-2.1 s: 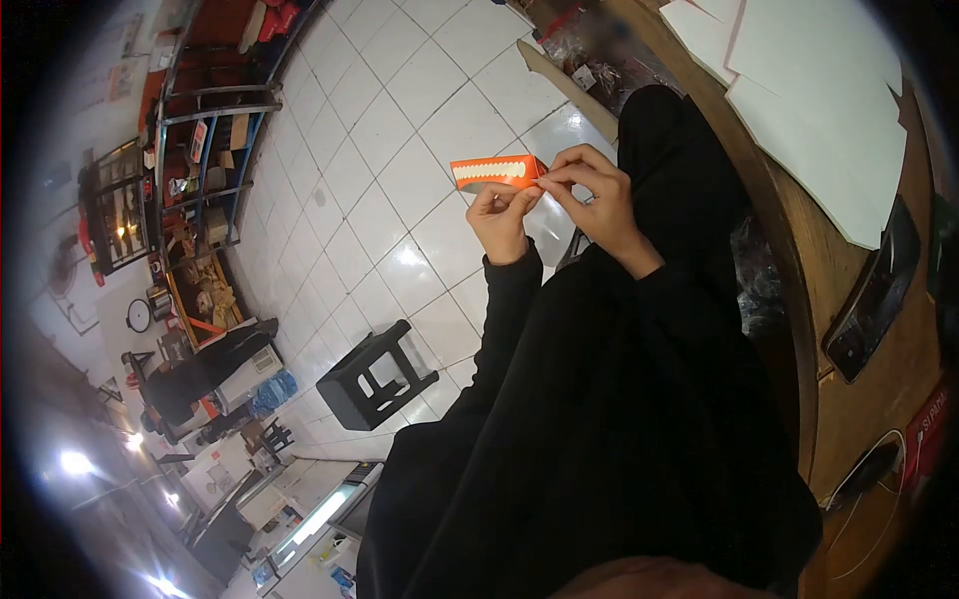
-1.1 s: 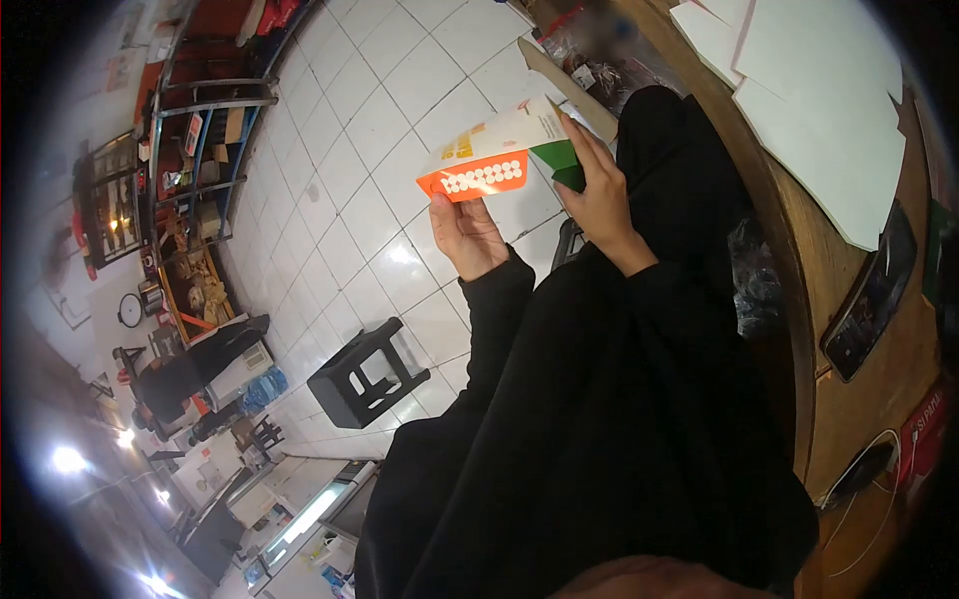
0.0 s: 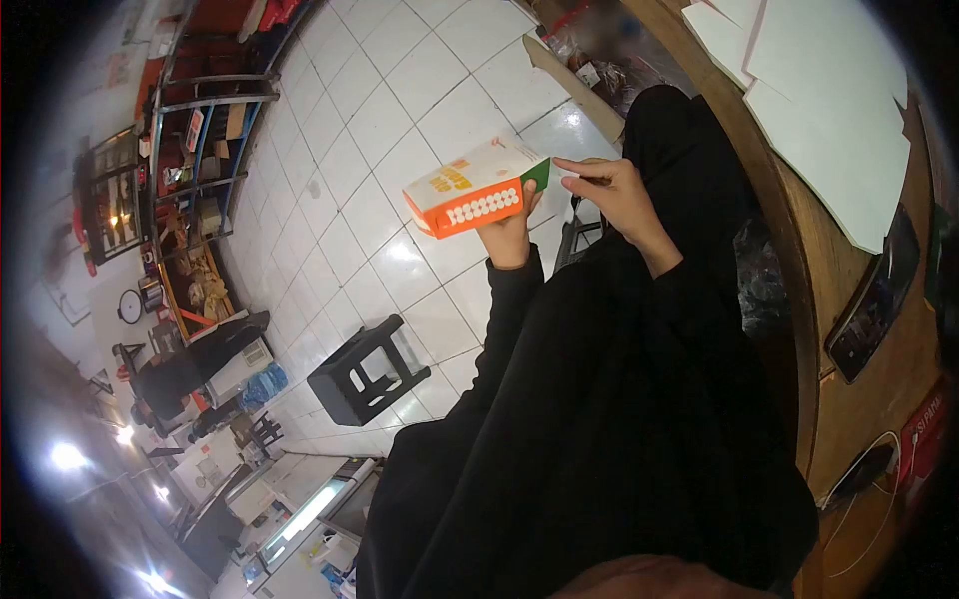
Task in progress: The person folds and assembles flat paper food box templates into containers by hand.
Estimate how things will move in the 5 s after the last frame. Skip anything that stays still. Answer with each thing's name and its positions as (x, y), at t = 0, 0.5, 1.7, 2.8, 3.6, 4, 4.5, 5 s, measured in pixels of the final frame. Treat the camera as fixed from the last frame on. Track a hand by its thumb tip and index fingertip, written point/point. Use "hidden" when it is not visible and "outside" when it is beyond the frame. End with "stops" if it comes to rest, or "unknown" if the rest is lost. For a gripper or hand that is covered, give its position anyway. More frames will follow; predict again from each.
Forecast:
orange, green and yellow paper food box: (479, 189) (507, 206) (554, 166) (670, 259) hidden hidden hidden hidden
left hand: (531, 183)/(508, 168) (541, 190)/(512, 152) (590, 270)/(596, 261) (569, 227)/(588, 196) (696, 518)/(785, 491) outside outside outside
right hand: (565, 180)/(561, 173) (560, 185)/(569, 178) (578, 164)/(616, 95) (728, 258)/(723, 224) unknown

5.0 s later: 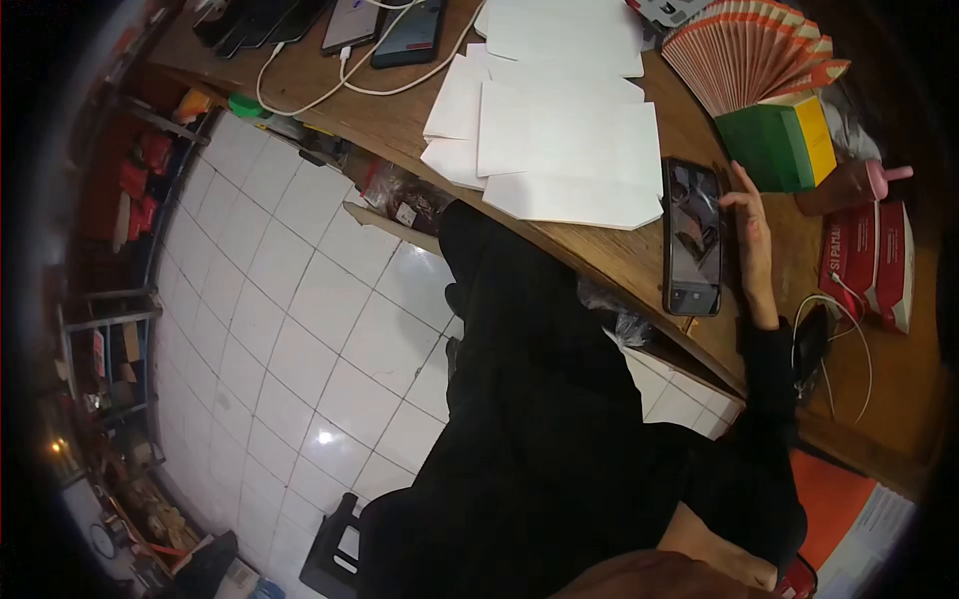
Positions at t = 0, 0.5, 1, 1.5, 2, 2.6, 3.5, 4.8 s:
orange, green and yellow paper food box: (566, 99) (566, 99) (567, 110) (465, 143) (385, 240) (411, 274) (382, 283) (361, 312)
left hand: (734, 586)/(749, 582) (655, 269)/(665, 250) (596, 182)/(607, 171) (498, 221)/(493, 235) (420, 342)/(429, 344) (469, 322)/(467, 320) (441, 336)/(434, 312) (363, 334)/(352, 326)
right hand: (755, 218)/(726, 180) (770, 208)/(735, 176) (777, 202)/(741, 173) (684, 385)/(664, 338) (443, 314)/(462, 305) (491, 314)/(490, 304) (438, 319)/(432, 297) (399, 331)/(391, 325)

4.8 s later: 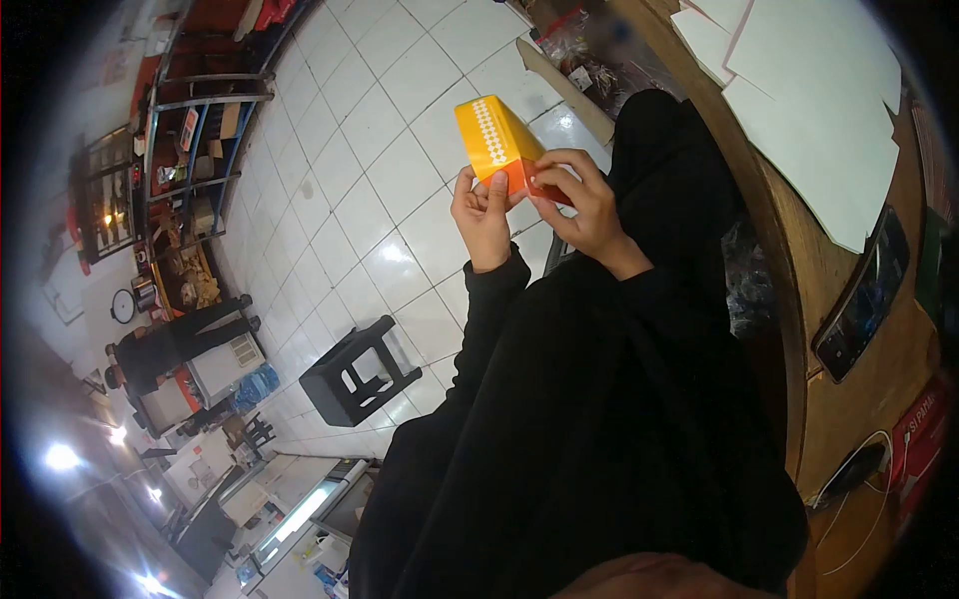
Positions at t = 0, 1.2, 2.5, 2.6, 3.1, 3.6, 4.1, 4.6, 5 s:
orange, green and yellow paper food box: (506, 150) (493, 163) (501, 171) (507, 167) (497, 179) (509, 167) (591, 128) (562, 183) (566, 156)
left hand: (500, 173)/(490, 159) (532, 182)/(518, 172) (520, 183)/(521, 188) (526, 182)/(526, 186) (529, 201)/(514, 184) (499, 168)/(506, 170) (621, 255)/(619, 216) (620, 212)/(616, 205) (619, 221)/(614, 217)
right hand: (546, 189)/(541, 179) (541, 185)/(544, 177) (561, 179)/(563, 177) (558, 181)/(563, 179) (548, 196)/(553, 192) (558, 227)/(542, 195) (650, 164)/(650, 142) (658, 235)/(644, 210) (669, 231)/(672, 230)

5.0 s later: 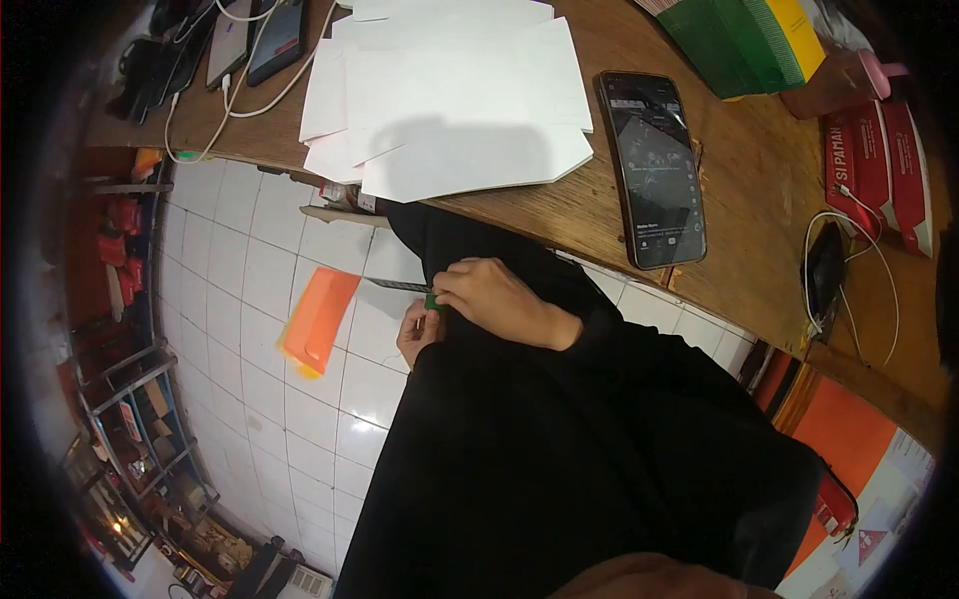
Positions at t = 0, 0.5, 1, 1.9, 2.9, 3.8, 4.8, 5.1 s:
orange, green and yellow paper food box: (348, 307) (360, 343) (363, 343) (357, 340) (350, 307) (367, 335) (362, 287) (348, 323)
left hand: (431, 309)/(427, 308) (440, 314)/(425, 307) (432, 313)/(425, 309) (429, 312)/(424, 304) (430, 298)/(440, 299) (452, 295)/(443, 292) (412, 308)/(399, 289) (452, 321)/(420, 288)
right hand: (446, 298)/(449, 295) (446, 305)/(451, 300) (438, 305)/(443, 298) (444, 304)/(445, 301) (445, 297)/(450, 293) (466, 286)/(470, 281) (437, 310)/(422, 305) (424, 281)/(416, 265)

